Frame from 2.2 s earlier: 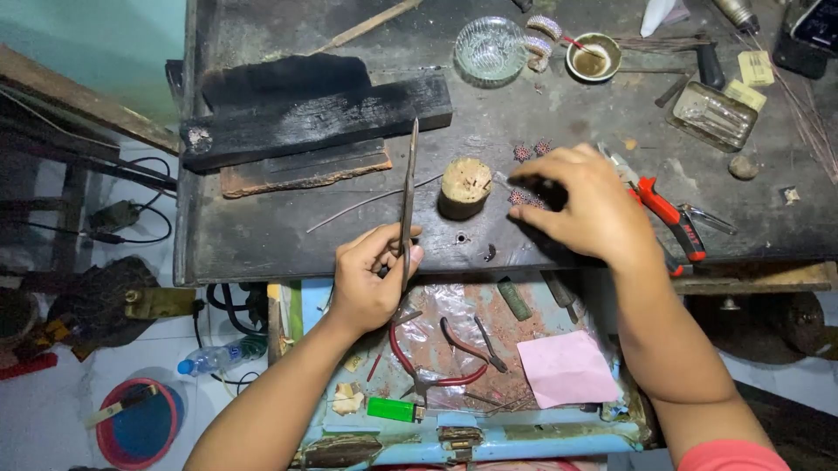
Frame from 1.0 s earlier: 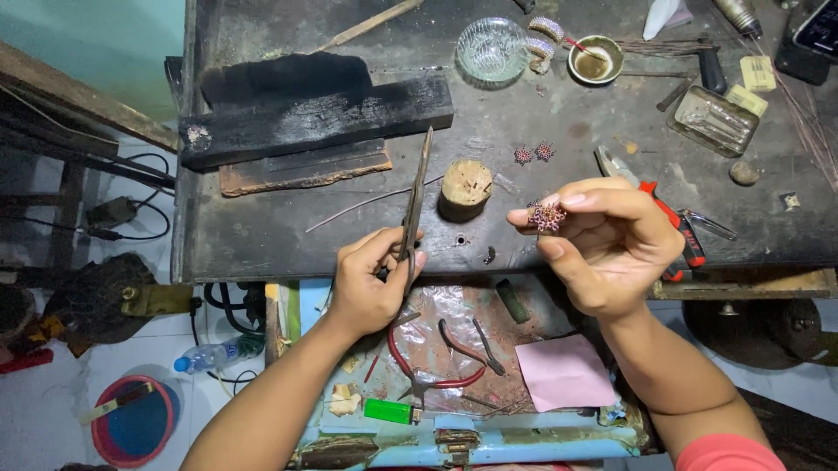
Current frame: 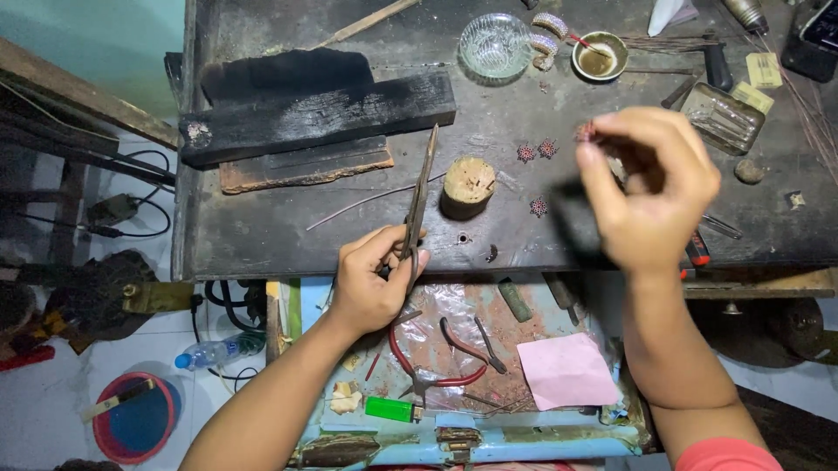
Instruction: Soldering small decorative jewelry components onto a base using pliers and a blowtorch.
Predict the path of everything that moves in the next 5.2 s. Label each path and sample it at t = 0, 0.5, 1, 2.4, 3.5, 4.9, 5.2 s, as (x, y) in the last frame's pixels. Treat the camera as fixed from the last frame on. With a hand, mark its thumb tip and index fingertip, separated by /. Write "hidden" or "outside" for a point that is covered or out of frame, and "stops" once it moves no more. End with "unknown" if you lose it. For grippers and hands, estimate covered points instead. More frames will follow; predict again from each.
long dark metal shears: (418, 209) (418, 209) (420, 211) (421, 211) (477, 265) (472, 263) (471, 262)
copper flower-shaped jewelry piece: (585, 132) (571, 151) stops
copper flower-shaped jewelry piece: (526, 153) (526, 153) (521, 156) (595, 168) (549, 196) (533, 197) (531, 196)
left hand: (422, 253)/(424, 237) (423, 250)/(426, 236) (424, 250)/(425, 236) (424, 255)/(426, 238) (456, 312)/(451, 299) (451, 303)/(441, 307) (450, 303)/(446, 301)
right hand: (590, 139)/(600, 128) (558, 165)/(564, 116) (512, 170)/(516, 141) (586, 184)/(613, 158) (546, 216)/(569, 200) (520, 212)/(549, 200) (521, 208)/(543, 197)

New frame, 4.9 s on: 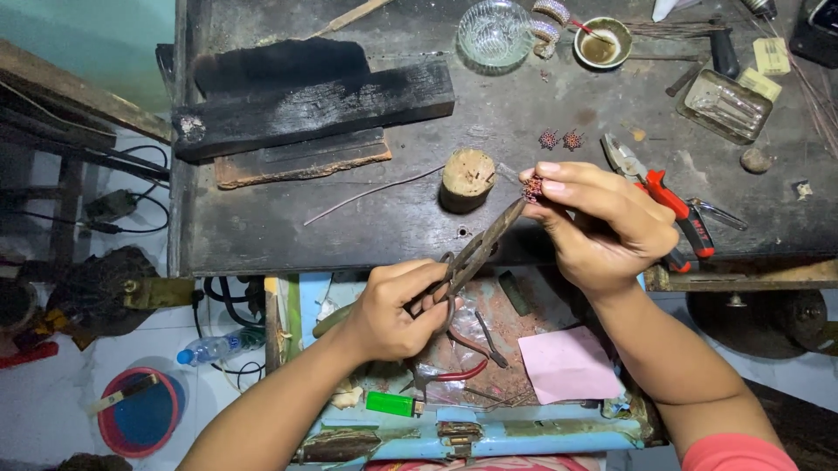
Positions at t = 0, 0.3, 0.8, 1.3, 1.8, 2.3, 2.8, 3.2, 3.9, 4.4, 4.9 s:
copper flower-shaped jewelry piece: (533, 188) (531, 187) (538, 184) (542, 185) (537, 191) (535, 191) (538, 186) (549, 182) (537, 192) stops
left hand: (451, 297)/(440, 302) (450, 297)/(445, 295) (451, 294)/(457, 289) (455, 295)/(453, 289) (457, 299)/(450, 297) (454, 297)/(452, 293) (458, 295)/(449, 299) (457, 298)/(452, 292) stops
right hand: (521, 204)/(550, 192) (521, 199)/(544, 188) (528, 198)/(551, 186) (530, 196)/(561, 188) (535, 204)/(561, 199) (527, 207)/(554, 206) (530, 199)/(554, 201) (540, 198)/(574, 194) (535, 204)/(568, 204) (531, 210)/(548, 208) (523, 206)/(561, 196)

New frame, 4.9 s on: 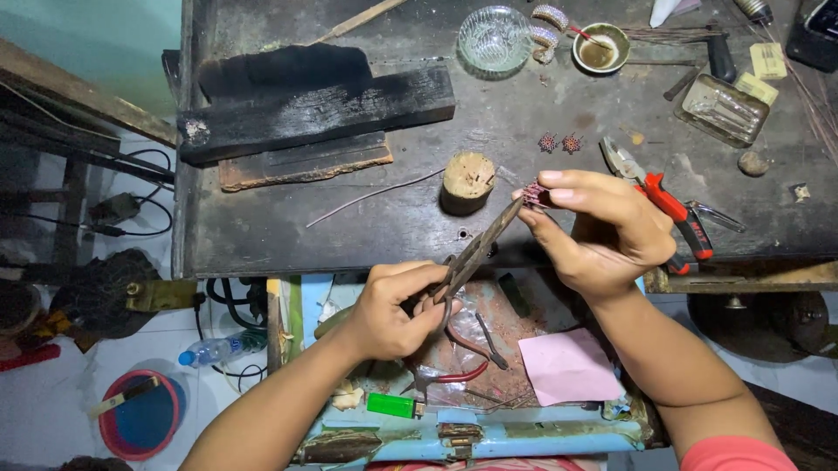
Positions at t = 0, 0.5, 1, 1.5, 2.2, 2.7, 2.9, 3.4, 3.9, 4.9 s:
left hand: (458, 300)/(453, 294) (458, 300)/(453, 294) (459, 300)/(454, 294) (456, 298)/(448, 298) (442, 294)/(436, 301) (453, 296)/(443, 298) (453, 295)/(443, 299) (456, 297)/(459, 284) (460, 301)/(453, 297) (450, 297)/(445, 293)
right hand: (523, 208)/(560, 198) (529, 211)/(565, 205) (527, 211)/(557, 208) (530, 208)/(545, 209) (528, 207)/(543, 205) (526, 208)/(541, 205) (527, 205)/(543, 205) (536, 197)/(551, 204) (521, 204)/(546, 201) (528, 204)/(541, 206)

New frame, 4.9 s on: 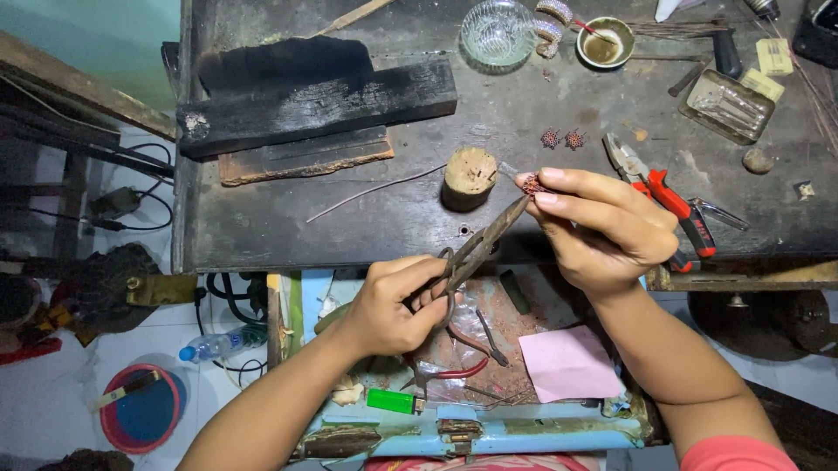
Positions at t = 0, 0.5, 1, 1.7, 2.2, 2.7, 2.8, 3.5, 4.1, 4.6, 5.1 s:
long dark metal shears: (471, 253) (472, 250) (471, 251) (473, 246) (442, 228) (434, 223) (435, 222) stops
left hand: (450, 293)/(446, 289) (445, 291)/(437, 296) (443, 291)/(437, 296) (450, 284)/(458, 277) (444, 267)/(444, 257) stops
right hand: (530, 200)/(543, 202) (528, 199)/(542, 200) (527, 199)/(541, 200) (522, 187)/(537, 197) (523, 192)/(552, 182) (527, 196)/(551, 190) (532, 202)/(566, 181) (544, 206)/(571, 180) (535, 210)/(576, 177) (544, 214)/(583, 179) (566, 202)/(583, 171)

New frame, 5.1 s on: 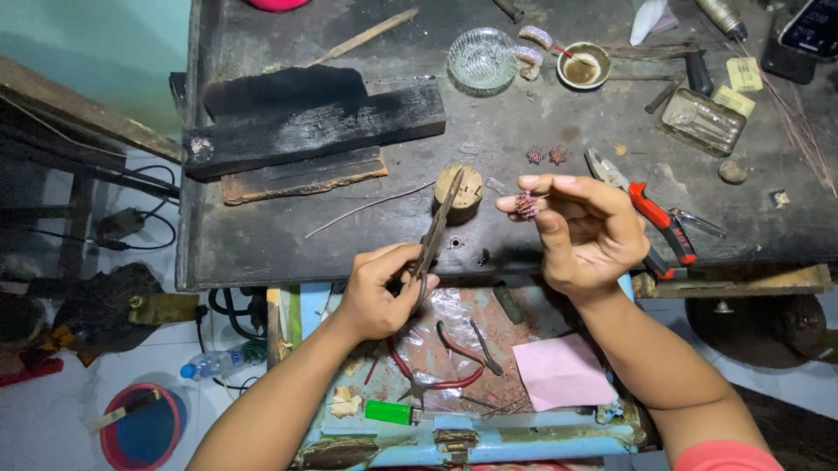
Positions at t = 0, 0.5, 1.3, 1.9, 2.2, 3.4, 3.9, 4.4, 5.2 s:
copper flower-shaped jewelry piece: (525, 205) (532, 206) (531, 201) (526, 198) (543, 173) (504, 160) stops
copper flower-shaped jewelry piece: hidden hidden hidden hidden (528, 210) (528, 210) (512, 171) (537, 202) (538, 192)
right hand: (546, 214)/(562, 186) (552, 213)/(555, 189) (523, 208)/(578, 185) (519, 207)/(577, 179) (533, 187)/(580, 160) (528, 179)/(527, 149) (516, 180)/(526, 160) (545, 215)/(555, 187) (538, 211)/(564, 178)

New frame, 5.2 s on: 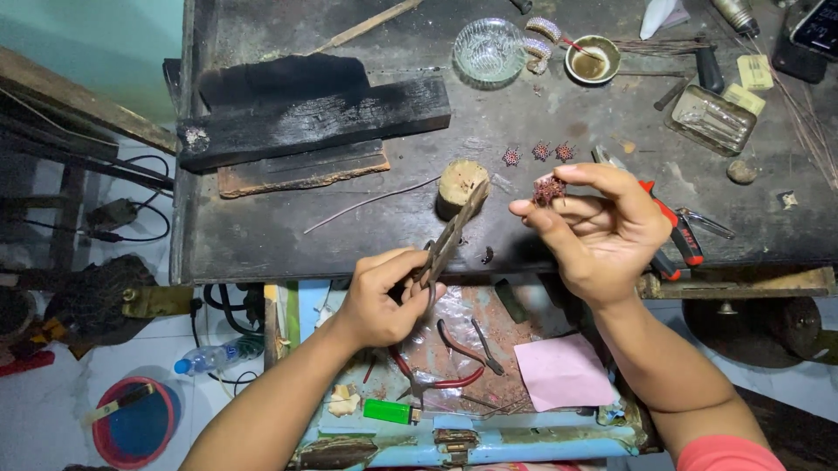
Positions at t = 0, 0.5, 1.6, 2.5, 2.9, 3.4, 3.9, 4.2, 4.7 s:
long dark metal shears: (445, 242) (469, 261) (468, 261) (470, 258) (465, 262) (464, 260) (465, 265) (468, 265) (472, 270)
copper flower-shaped jewelry piece: (547, 190) (534, 193) (524, 201) (529, 197) (532, 202) (540, 202) (542, 210) (543, 211) (532, 210)
left hand: (440, 280)/(435, 276) (444, 297)/(441, 302) (444, 298)/(441, 305) (447, 294)/(455, 290) (453, 299)/(453, 295) (451, 298)/(450, 294) (451, 299)/(449, 297) (452, 300)/(444, 301) (450, 305)/(444, 305)
right hand: (547, 209)/(574, 175) (529, 206)/(544, 176) (514, 212)/(531, 198) (521, 205)/(537, 199) (521, 212)/(546, 199) (522, 215)/(559, 202) (518, 219)/(560, 214) (530, 225)/(571, 205) (517, 227)/(542, 216)

